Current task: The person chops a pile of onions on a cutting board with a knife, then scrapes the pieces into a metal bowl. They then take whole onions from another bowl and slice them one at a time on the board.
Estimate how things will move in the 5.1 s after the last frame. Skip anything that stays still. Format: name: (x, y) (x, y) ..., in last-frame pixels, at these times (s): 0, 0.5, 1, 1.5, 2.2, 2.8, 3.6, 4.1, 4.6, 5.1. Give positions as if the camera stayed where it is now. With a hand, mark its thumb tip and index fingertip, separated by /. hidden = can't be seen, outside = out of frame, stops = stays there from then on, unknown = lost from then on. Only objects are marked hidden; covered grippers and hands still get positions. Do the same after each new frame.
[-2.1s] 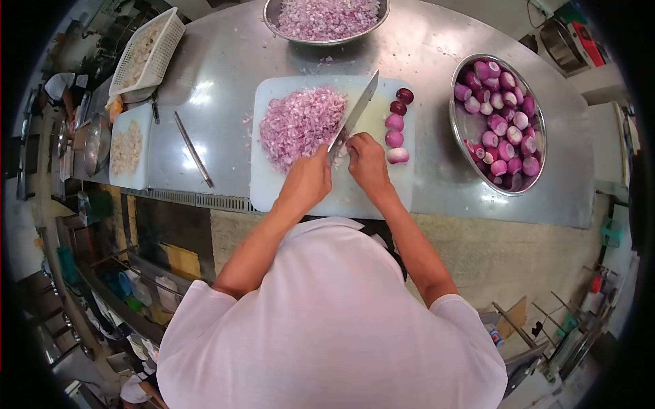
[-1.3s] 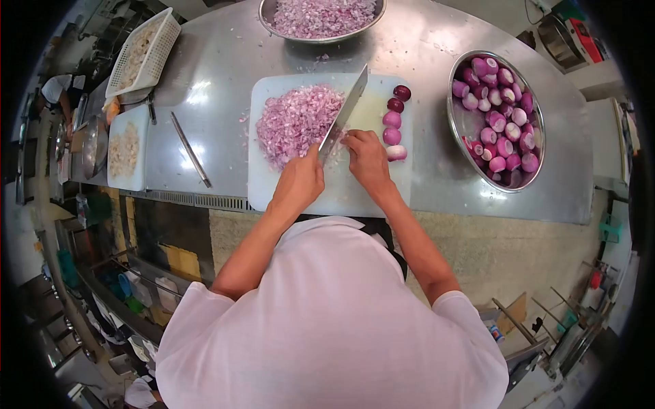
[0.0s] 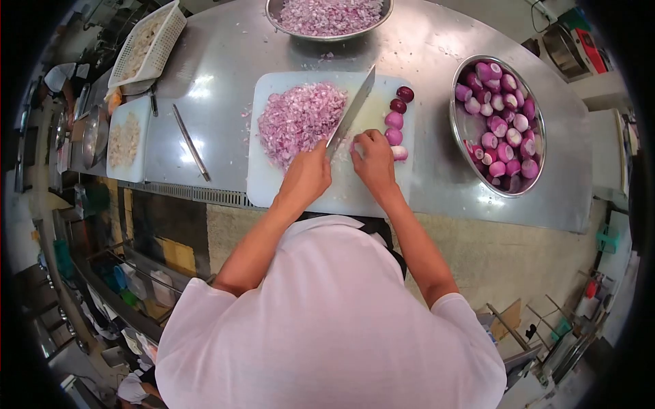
large chef's knife: (352, 111) (358, 114) (361, 111) (344, 128) (327, 125) (337, 111) (345, 108) (343, 113) (349, 119) (354, 125)
white and pink onion half: (399, 152) (399, 152) (399, 152) (393, 153) (333, 144) (332, 144) (338, 144) (340, 145) (343, 147) (345, 147)
left hand: (327, 154)/(324, 143) (331, 155)/(330, 145) (337, 150)/(333, 141) (324, 170)/(319, 162) (304, 169)/(303, 157) (314, 159)/(313, 149) (324, 155)/(321, 144) (325, 162)/(321, 151) (315, 169)/(315, 156) (320, 170)/(321, 160)
right hand: (360, 141)/(357, 137) (355, 143)/(352, 142) (363, 145)/(359, 142) (406, 156)/(404, 144) (342, 144)/(336, 134) (345, 145)/(338, 138) (346, 147)/(343, 141) (348, 145)/(345, 141) (352, 145)/(347, 140) (352, 147)/(350, 143)

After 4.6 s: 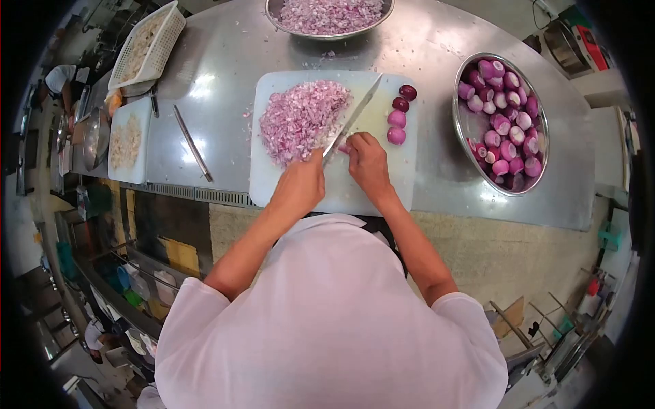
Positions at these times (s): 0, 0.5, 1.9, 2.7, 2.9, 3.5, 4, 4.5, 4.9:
large chef's knife: (351, 119) (357, 124) (354, 114) (345, 113) (348, 113) (353, 112) stops
white and pink onion half: (346, 146) (348, 146) (346, 145) (344, 144) (346, 145) (361, 142) hidden hidden hidden
left hand: (318, 169)/(318, 156) (323, 170)/(324, 160) (328, 160)/(326, 153) (319, 164)/(317, 152) (325, 163)/(321, 151) (335, 160)/(331, 151) (345, 157)/(338, 150) (345, 151)/(339, 143) (336, 153)/(331, 142)
right hand: (354, 145)/(350, 140) (355, 146)/(352, 143) (355, 143)/(350, 139) (353, 144)/(348, 141) (351, 143)/(350, 142) (364, 143)/(362, 141) (409, 140)/(410, 134) (425, 143)/(426, 140) (416, 156)/(417, 151)

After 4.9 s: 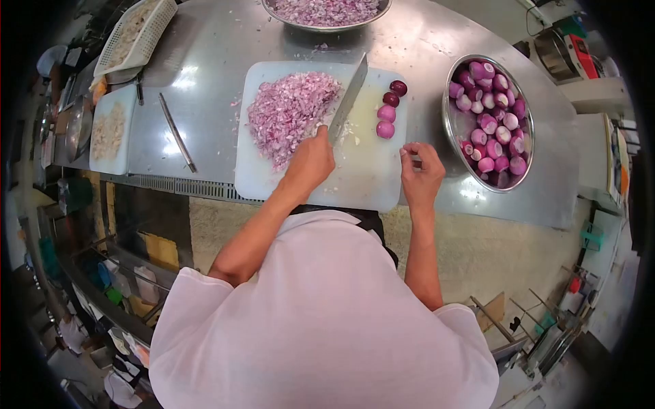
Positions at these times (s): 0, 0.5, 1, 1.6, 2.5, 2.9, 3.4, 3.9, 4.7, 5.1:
large chef's knife: (348, 100) (303, 137) (280, 143) (328, 129) (335, 141) (339, 141) (340, 145) (329, 138) stops
pink onion half: (386, 130) (386, 130) (380, 131) (341, 138) stops
left hand: (326, 145)/(321, 134) (268, 168)/(270, 156) (244, 174)/(247, 166) (294, 171)/(296, 161) (303, 188)/(302, 175) (302, 193)/(303, 183) (303, 190)/(304, 175) (295, 185)/(294, 174) (302, 185)/(302, 168) (299, 186)/(300, 174)
right hand: (407, 150)/(408, 146) (400, 139)/(401, 130) (384, 134)/(386, 124) (346, 135)/(344, 129) (351, 138)/(348, 131) stops

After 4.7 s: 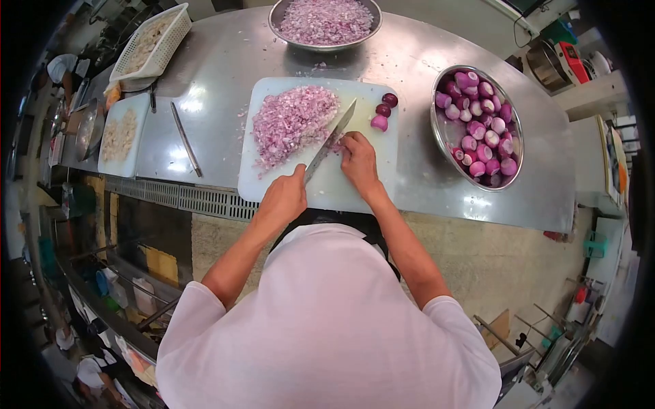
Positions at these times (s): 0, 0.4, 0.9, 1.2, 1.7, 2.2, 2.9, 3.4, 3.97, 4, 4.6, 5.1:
large chef's knife: (330, 142) (329, 145) (333, 148) (339, 148) (344, 151) (348, 171) (306, 140) (326, 145) (330, 144) (331, 145) stops
pink onion half: (339, 145) (337, 148) (345, 147) (348, 146) (354, 150) hidden hidden hidden hidden hidden hidden hidden
pink onion half: (380, 123) (380, 123) (380, 123) (380, 123) (380, 123) (380, 123) (352, 139) (339, 140) (343, 142) stops
left hand: (299, 185)/(300, 170) (298, 187)/(298, 176) (302, 188)/(302, 180) (305, 187)/(305, 177) (310, 189)/(311, 179) (313, 202)/(311, 195) (282, 177)/(280, 169) (298, 183)/(298, 175) (302, 184)/(303, 175) stops
right hand: (347, 145)/(343, 140) (344, 145)/(343, 142) (350, 147)/(348, 144) (352, 147)/(351, 146) (355, 150)/(355, 149) (392, 139)/(392, 135) (357, 138)/(353, 131) (347, 140)/(343, 132) (349, 140)/(345, 135) (349, 140)/(345, 134) (353, 143)/(349, 137) (354, 144)/(352, 139)

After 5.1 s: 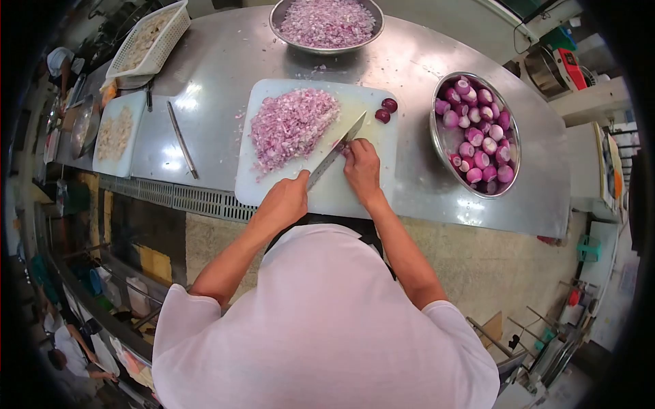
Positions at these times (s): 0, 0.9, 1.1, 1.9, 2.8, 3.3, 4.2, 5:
large chef's knife: (335, 152) (334, 149) (336, 150) (328, 151) (341, 155) (352, 164) (321, 135) (334, 148)
dark red onion half: (383, 116) (383, 116) (383, 116) (383, 116) (383, 116) (383, 116) (348, 141) (344, 145)
left hand: (301, 191)/(304, 178) (300, 189)/(302, 178) (301, 190)/(302, 181) (293, 191)/(297, 179) (307, 191)/(309, 177) (313, 195)/(315, 183) (296, 177)/(295, 169) (298, 189)/(300, 181)
right hand: (353, 149)/(351, 144) (350, 146)/(347, 141) (350, 145)/(348, 140) (348, 150)/(347, 145) (355, 153)/(353, 149) (389, 145)/(389, 142) (352, 140)/(350, 134) (350, 143)/(349, 139)

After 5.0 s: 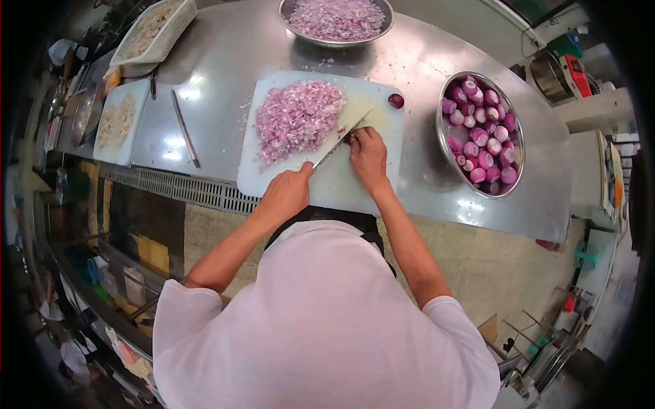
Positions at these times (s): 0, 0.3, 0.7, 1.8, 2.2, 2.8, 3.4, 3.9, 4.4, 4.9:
large chef's knife: (340, 141) (341, 143) (344, 143) (342, 141) (329, 138) (345, 143) (350, 143) (320, 135) (308, 139) (338, 132)
dark red onion half: (396, 100) (396, 100) (396, 100) (396, 100) (396, 100) (396, 100) (396, 100) (396, 100) (370, 122) (344, 135)
left hand: (301, 180)/(304, 173) (304, 183)/(307, 174) (306, 180)/(307, 173) (305, 180)/(309, 166) (298, 176)/(301, 159) (308, 180)/(312, 168) (313, 181)/(315, 171) (297, 173)/(297, 166) (281, 171)/(281, 163) (307, 172)/(306, 164)
right hand: (355, 137)/(355, 132) (358, 139)/(358, 135) (358, 139)/(358, 137) (360, 138)/(358, 134) (358, 141)/(356, 137) (359, 141)/(358, 140) (369, 140)/(369, 139) (408, 105)/(408, 97) (370, 122)/(370, 114) (352, 137)/(347, 131)

